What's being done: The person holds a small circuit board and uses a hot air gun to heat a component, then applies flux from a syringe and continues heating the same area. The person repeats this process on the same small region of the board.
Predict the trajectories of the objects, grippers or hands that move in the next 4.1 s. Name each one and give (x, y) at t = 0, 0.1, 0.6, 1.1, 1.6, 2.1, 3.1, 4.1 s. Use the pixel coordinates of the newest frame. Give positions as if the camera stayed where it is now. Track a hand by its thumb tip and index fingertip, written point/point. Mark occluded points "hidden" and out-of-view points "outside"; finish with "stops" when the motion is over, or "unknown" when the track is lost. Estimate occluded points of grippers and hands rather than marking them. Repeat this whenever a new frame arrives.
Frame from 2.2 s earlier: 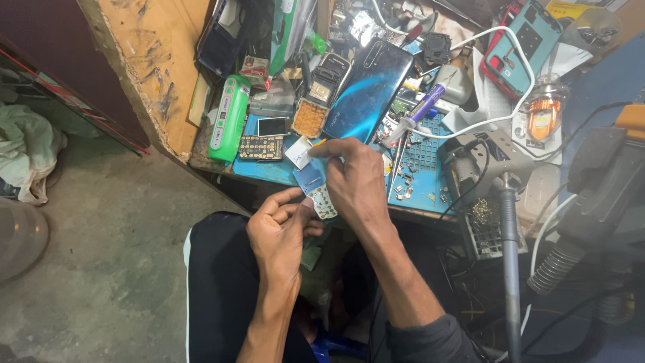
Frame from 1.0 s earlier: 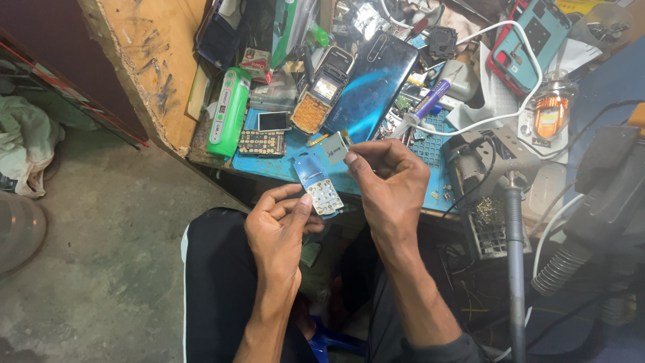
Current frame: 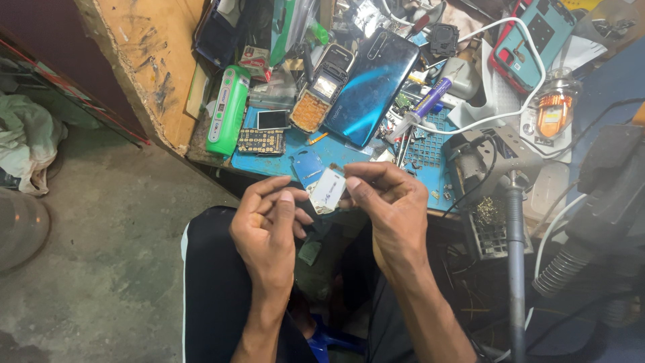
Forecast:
small white-backed LCD screen with orange ribbon: (329, 190) (324, 198) (319, 213) (325, 207) (322, 205) (318, 202) (322, 170) (334, 185)
left hand: (288, 193)/(289, 181) (294, 192)/(296, 179) (311, 204)/(312, 197) (293, 197)/(303, 193) (312, 205)/(313, 185) (310, 205)/(302, 185) (292, 188)/(285, 171) (298, 187)/(292, 179)
right hand: (352, 181)/(348, 170) (346, 190)/(343, 179) (328, 212)/(330, 200) (338, 210)/(340, 201) (326, 220)/(330, 214) (332, 206)/(330, 190) (332, 174)/(334, 169) (342, 180)/(345, 158)

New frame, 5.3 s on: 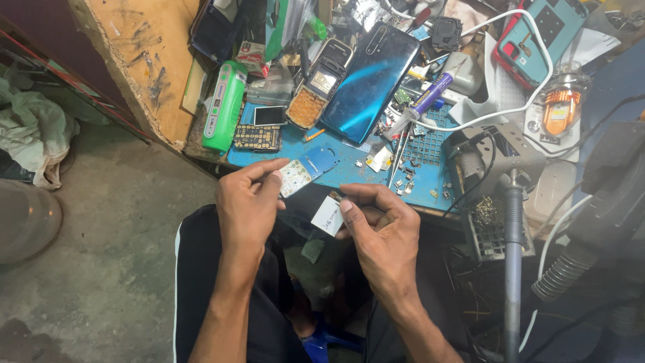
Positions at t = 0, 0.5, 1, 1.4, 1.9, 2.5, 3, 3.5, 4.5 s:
blue phone circuit board with white keypad: (304, 171) (307, 157) (311, 154) stops
small white-backed LCD screen with orange ribbon: (330, 216) (326, 208) (324, 203) (313, 175) (309, 173) (306, 171) (303, 169) (291, 159) (304, 170)
left hand: (279, 172)/(285, 158) (280, 163)/(270, 146) (280, 160)/(265, 137) (324, 192)/(293, 143) (326, 195)/(305, 152) (320, 190)/(304, 150) (314, 183)/(300, 151) (297, 172)/(288, 139) (314, 188)/(286, 136)
right hand: (344, 203)/(343, 189) (344, 199)/(340, 186) (343, 197)/(342, 176) (333, 173)/(334, 153) (331, 172)/(331, 157) (331, 171)/(328, 160) (331, 172)/(331, 161) (329, 186)/(325, 172) (325, 174)/(322, 161)

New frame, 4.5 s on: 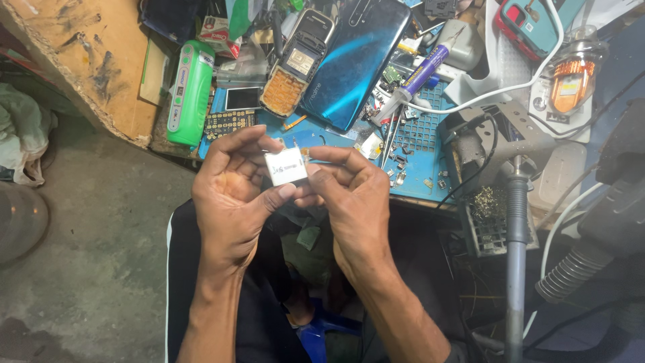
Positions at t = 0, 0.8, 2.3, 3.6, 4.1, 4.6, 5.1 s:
small white-backed LCD screen with orange ribbon: (286, 166) (276, 151) (282, 148) (291, 145) stops
grey soldering iron: (517, 232) (517, 232) (521, 276) (411, 164) (410, 174) (405, 183) (401, 184)
left hand: (297, 187)/(262, 128) (291, 164)/(261, 133) (294, 162)/(265, 127) (304, 158)/(278, 125) (302, 159)/(279, 127) stops
right hand: (312, 169)/(309, 153) (337, 189)/(339, 166) (506, 292)/(537, 257) (358, 151)/(362, 141) (354, 159)/(356, 150) (346, 164)/(352, 153) (342, 166)/(348, 154)

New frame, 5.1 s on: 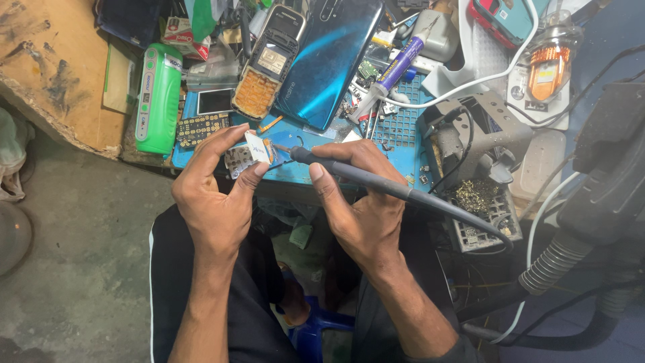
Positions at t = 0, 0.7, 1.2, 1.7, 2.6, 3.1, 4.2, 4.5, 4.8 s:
grey soldering iron: (375, 182) (380, 186) (382, 191) (385, 193) (379, 196) stops
right hand: (312, 166)/(318, 153) (316, 171)/(322, 159) (319, 176)/(323, 164) (323, 175)/(327, 163) (315, 177)/(319, 166) stops

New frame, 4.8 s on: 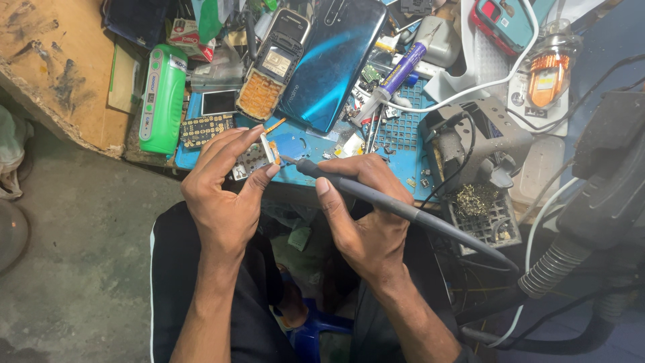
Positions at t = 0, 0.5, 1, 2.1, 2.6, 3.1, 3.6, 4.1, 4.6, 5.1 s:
grey soldering iron: (383, 201) (383, 201) (381, 201) (374, 203) (375, 206) (377, 210) (377, 215) (375, 214) (375, 219) (375, 222)
right hand: (319, 180)/(323, 170) (320, 179)/(324, 170) (319, 180)/(323, 171) (312, 180)/(318, 168) (315, 184)/(319, 172) (316, 187)/(320, 175) (315, 189)/(321, 177) stops

